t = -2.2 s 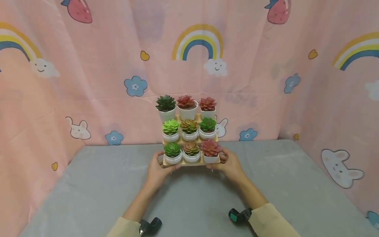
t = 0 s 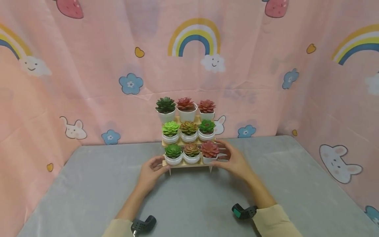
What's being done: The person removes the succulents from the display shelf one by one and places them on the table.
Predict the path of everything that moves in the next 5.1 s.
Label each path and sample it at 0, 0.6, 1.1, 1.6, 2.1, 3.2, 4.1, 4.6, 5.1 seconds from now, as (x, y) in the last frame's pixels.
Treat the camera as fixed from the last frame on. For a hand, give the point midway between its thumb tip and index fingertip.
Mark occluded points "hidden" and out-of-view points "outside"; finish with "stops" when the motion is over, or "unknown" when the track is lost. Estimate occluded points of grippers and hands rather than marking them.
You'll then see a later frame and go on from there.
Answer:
red succulent in small angular white pot: (210, 152) (211, 153) (215, 152) (233, 142) (240, 142) (233, 137) (232, 141) stops
right hand: (217, 150) (216, 151) (219, 152) (236, 142) (243, 142) (237, 136) (237, 140) (240, 131) (229, 126)

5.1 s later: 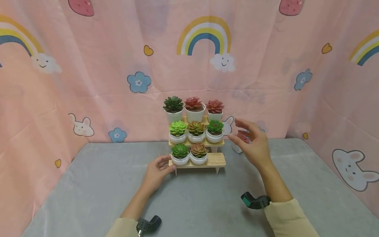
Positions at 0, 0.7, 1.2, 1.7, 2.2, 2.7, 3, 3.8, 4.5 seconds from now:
orange-green succulent in round white pot: (198, 154) (198, 154) (198, 154) (198, 154) (198, 155) (199, 156) (199, 156) (210, 148) (244, 128)
right hand: (238, 127) (213, 145) (206, 150) (203, 154) (202, 154) (201, 157) (202, 157) (215, 148) (249, 128)

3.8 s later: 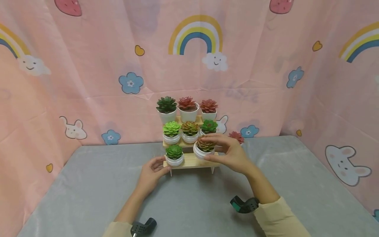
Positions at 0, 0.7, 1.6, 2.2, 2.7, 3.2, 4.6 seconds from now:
orange-green succulent in round white pot: (204, 147) (238, 127) (257, 132) (257, 142) (256, 145) (255, 145) (252, 144)
right hand: (209, 148) (242, 127) (258, 129) (258, 138) (257, 141) stops

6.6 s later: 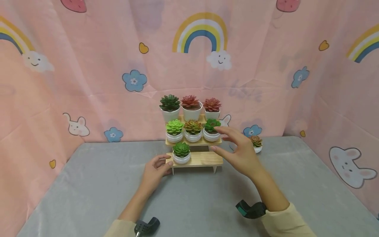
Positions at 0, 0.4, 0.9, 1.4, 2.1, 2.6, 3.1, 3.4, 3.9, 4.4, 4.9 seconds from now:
green succulent in round white pot: (182, 153) (182, 153) (182, 153) (181, 153) (181, 154) (183, 155) (191, 147) (200, 139) (226, 123) (250, 117) (264, 120)
right hand: (219, 138) (198, 151) (188, 155) (184, 157) (186, 157) (187, 155) (194, 147) (203, 139) (231, 124) (253, 117) (267, 117)

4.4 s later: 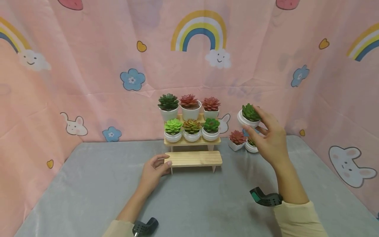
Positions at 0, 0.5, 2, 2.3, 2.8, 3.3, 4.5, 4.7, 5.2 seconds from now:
green succulent in round white pot: (249, 117) (263, 119) (272, 140) (270, 143) (270, 145) stops
right hand: (252, 117) (266, 117) (274, 138) (273, 141) (273, 143) (274, 141) (235, 124) (226, 122) (214, 127)

